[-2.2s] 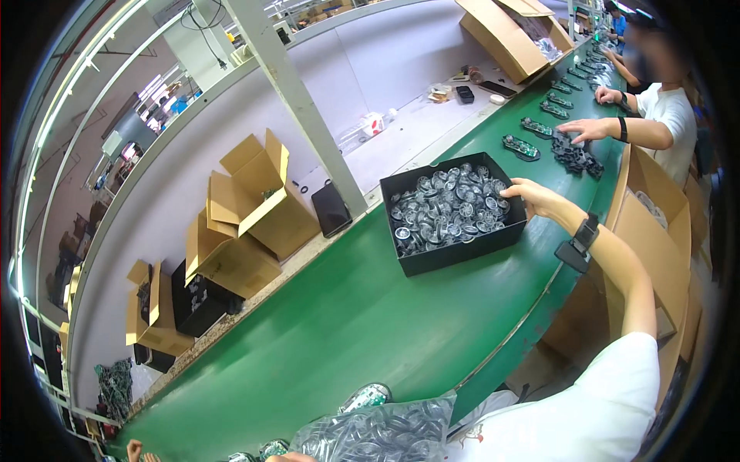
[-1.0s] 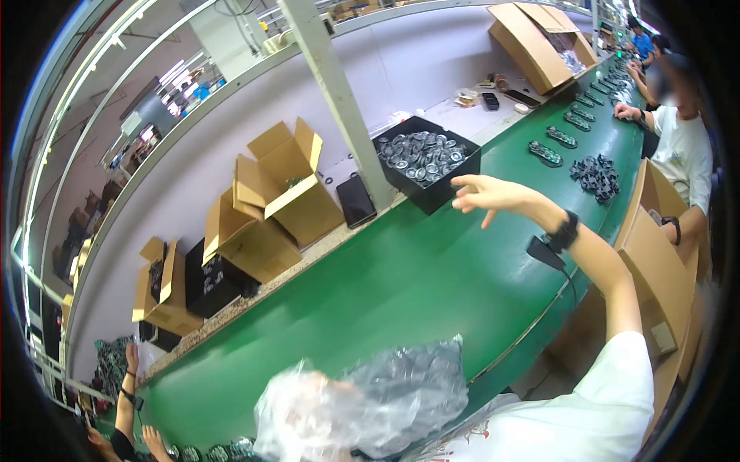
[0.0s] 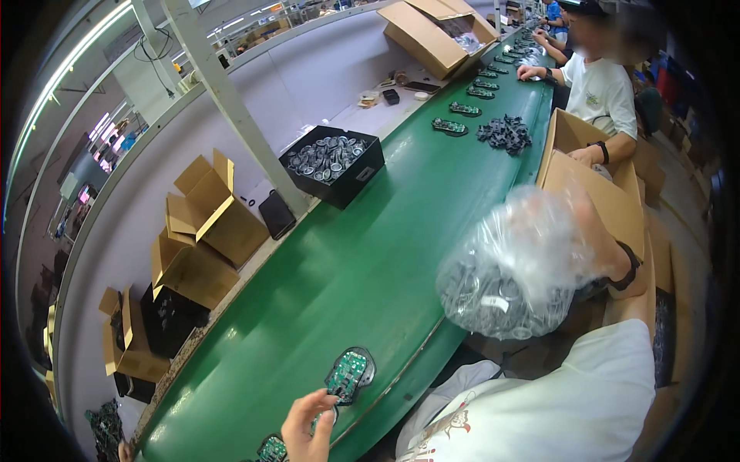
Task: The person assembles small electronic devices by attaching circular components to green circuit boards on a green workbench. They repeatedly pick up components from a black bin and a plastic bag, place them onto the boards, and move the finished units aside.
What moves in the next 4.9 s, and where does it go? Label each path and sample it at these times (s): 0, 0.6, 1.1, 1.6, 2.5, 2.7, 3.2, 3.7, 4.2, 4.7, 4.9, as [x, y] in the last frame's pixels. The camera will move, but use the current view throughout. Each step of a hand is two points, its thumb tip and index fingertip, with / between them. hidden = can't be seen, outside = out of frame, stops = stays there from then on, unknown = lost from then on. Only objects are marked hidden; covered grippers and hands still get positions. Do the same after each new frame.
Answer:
clear plastic bag of wheels: [515, 268] [405, 75] [342, 109] [334, 108] stops
mouse base with green circuit board: [349, 374] [363, 366] [363, 366] [363, 366] [365, 356] [373, 351] [349, 349] [348, 337] [335, 332] [328, 326] [328, 326]
mouse base with green circuit board: [273, 449] [319, 392] hidden hidden [300, 396] [306, 389] [300, 383] [293, 377] [286, 370] [286, 370] [286, 383]
left hand: [333, 409]/[322, 386] [313, 397]/[307, 380] [310, 380]/[303, 367] [312, 374]/[304, 361] [378, 395]/[357, 369] [375, 382]/[365, 355] [346, 367]/[351, 350] [353, 365]/[354, 348] [358, 364]/[349, 338] [359, 373]/[344, 349] [354, 379]/[338, 357]
right hand: [523, 241]/[511, 216] [385, 38]/[384, 36] [333, 91]/[334, 87] [359, 185]/[342, 161] [331, 179]/[318, 161] [335, 156]/[333, 136] [365, 132]/[373, 101] [375, 129]/[366, 109] [333, 158]/[329, 141] [324, 168]/[322, 147] [323, 155]/[323, 141]

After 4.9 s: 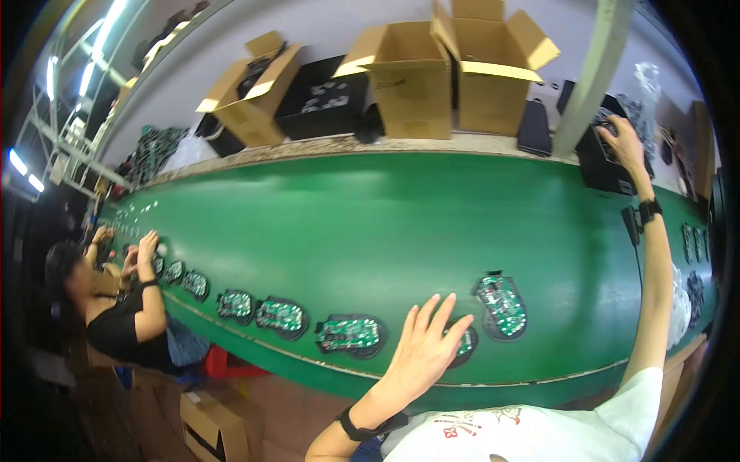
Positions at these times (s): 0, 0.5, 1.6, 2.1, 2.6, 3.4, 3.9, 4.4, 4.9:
mouse base with green circuit board: [501, 305] [501, 305] [501, 305] [501, 305] [501, 305] [501, 305] [501, 305] [523, 297] [492, 326]
mouse base with green circuit board: [451, 342] [474, 336] [465, 335] [462, 337] [468, 336] [464, 337] [436, 290] [430, 288] [430, 288]
handful of scroll wheels: hidden hidden hidden hidden hidden [599, 107] [629, 114] [556, 243] [531, 259]
left hand: [454, 342]/[469, 315] [442, 353]/[454, 328] [438, 348]/[450, 326] [443, 349]/[454, 325] [449, 350]/[459, 324] [440, 364]/[463, 329] [405, 304]/[433, 279] [515, 350]/[541, 312] [481, 360]/[509, 342]
right hand: [601, 129]/[608, 118] [591, 119]/[601, 120] [589, 118]/[601, 123] [583, 145]/[595, 152] [589, 125]/[599, 122] [589, 111]/[599, 100] [618, 104]/[625, 106] [545, 243]/[546, 234] [529, 272]/[527, 251]

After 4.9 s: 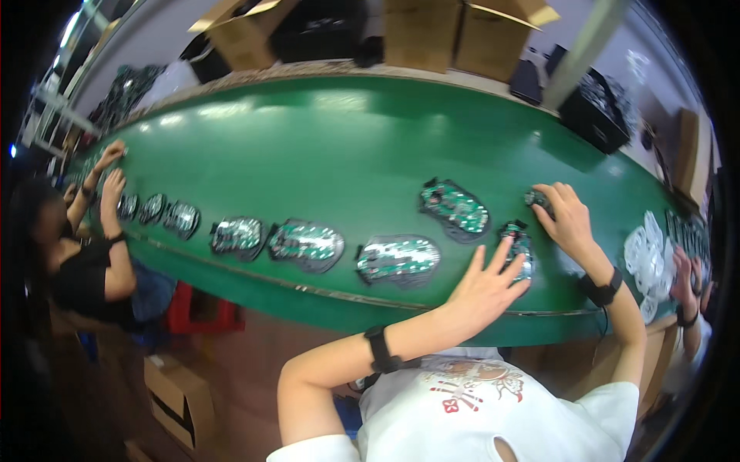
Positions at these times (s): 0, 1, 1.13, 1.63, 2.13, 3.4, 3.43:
mouse base with green circuit board: [517, 254] [512, 260] [507, 273] [502, 246] [505, 263] stops
handful of scroll wheels: [538, 201] [548, 216] stops
round scroll wheel: hidden hidden [541, 248] [546, 249] [501, 252] hidden hidden
left hand: [497, 297]/[525, 277] [487, 302]/[516, 273] [476, 315]/[507, 289] [461, 292]/[492, 259] [464, 298]/[495, 275] stops
right hand: [539, 210]/[539, 188] [539, 227]/[542, 201] [538, 266]/[537, 237] [542, 265]/[544, 238] [504, 271]/[500, 240] [509, 273]/[502, 247] [509, 275]/[503, 248]

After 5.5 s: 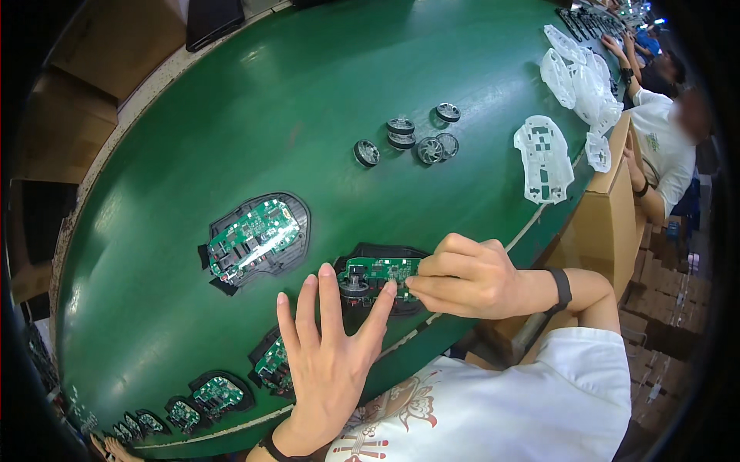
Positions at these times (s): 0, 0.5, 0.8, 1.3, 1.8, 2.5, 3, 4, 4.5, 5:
mouse base with green circuit board: [384, 280] [386, 278] [390, 275] [390, 276] [392, 276] [421, 44] [427, 42] stops
mouse base with green circuit board: [275, 360] [275, 360] [275, 360] [275, 360] [299, 341] [304, 341] [300, 327] [298, 337] [300, 339] [304, 333]
handful of scroll wheels: [423, 136] [423, 136] [423, 136] [423, 136] [423, 136] [423, 136] [398, 135] [325, 298] [334, 297] [334, 297]
round scroll wheel: [356, 288] [356, 288] [356, 288] [359, 282] [364, 277] [405, 25] stops
round scroll wheel: hidden hidden hidden hidden hidden hidden hidden [322, 282] [272, 336] [273, 332]
left hand: [367, 327]/[389, 288] [371, 329]/[394, 286] [373, 325]/[396, 283] [349, 355]/[352, 294] [309, 382]/[284, 332] [289, 356]/[317, 321] [325, 364]/[327, 328] [309, 374]/[305, 341] [309, 369]/[303, 339] [315, 369]/[310, 335]
right hand: [422, 286]/[415, 282] [437, 288]/[426, 275] [437, 286]/[424, 276] [456, 277]/[436, 253] [427, 306]/[410, 249] [433, 82]/[457, 43] [385, 157]/[396, 114] [327, 297]/[312, 274] [281, 345]/[258, 322] [286, 338]/[250, 319]

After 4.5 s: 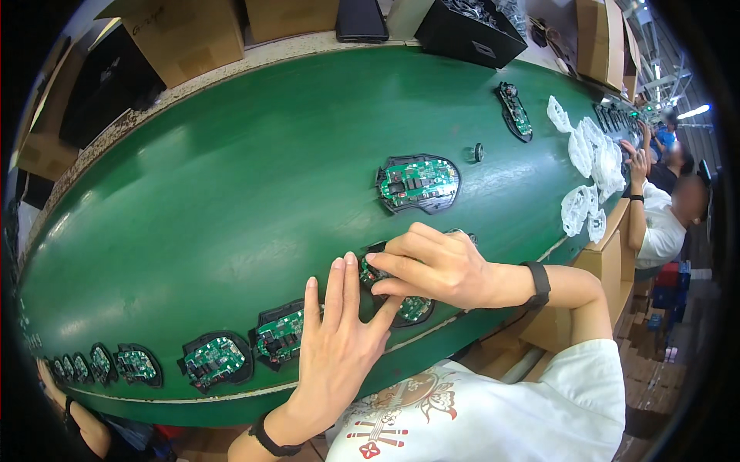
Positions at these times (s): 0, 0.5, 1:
right hand: [382, 287]/[378, 257] [385, 283]/[372, 253] [411, 285]/[383, 251]

